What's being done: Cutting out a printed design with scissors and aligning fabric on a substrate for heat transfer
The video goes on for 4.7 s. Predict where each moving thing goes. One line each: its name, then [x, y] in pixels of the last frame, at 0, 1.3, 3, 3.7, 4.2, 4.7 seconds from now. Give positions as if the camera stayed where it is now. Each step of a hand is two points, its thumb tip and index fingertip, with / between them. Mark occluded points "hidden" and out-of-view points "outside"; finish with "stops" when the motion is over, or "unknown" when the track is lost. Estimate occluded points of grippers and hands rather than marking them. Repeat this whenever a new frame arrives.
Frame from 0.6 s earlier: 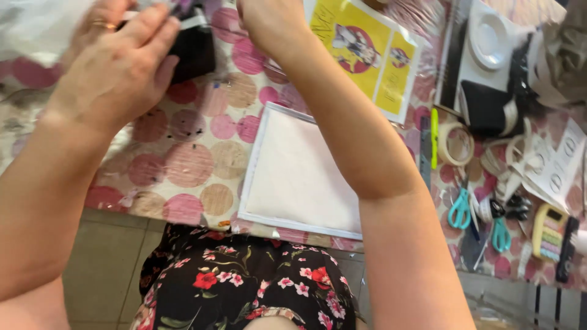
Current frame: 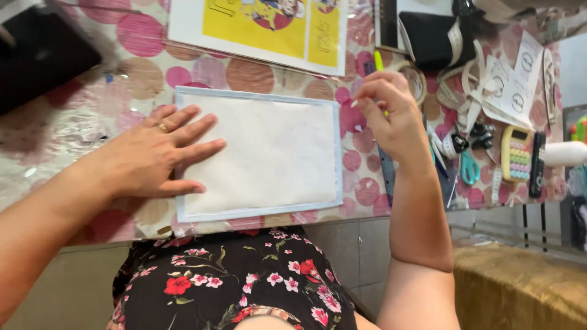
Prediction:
white fabric panel on pale blue-edged sheet: [259, 154] [245, 153] [220, 150] [219, 152] [220, 148] [226, 146]
small piece of tape: [354, 104] [330, 133] hidden hidden hidden hidden
small piece of tape: hidden hidden hidden [158, 165] [162, 162] [214, 76]
left hand: [203, 190]/[224, 144] [313, 160]/[322, 130] outside [187, 199]/[181, 177] [182, 196]/[175, 178] [201, 194]/[195, 163]
right hand: [362, 99]/[356, 99] [331, 138]/[341, 134] outside [160, 162]/[165, 157] [164, 159]/[168, 153] [220, 115]/[219, 77]

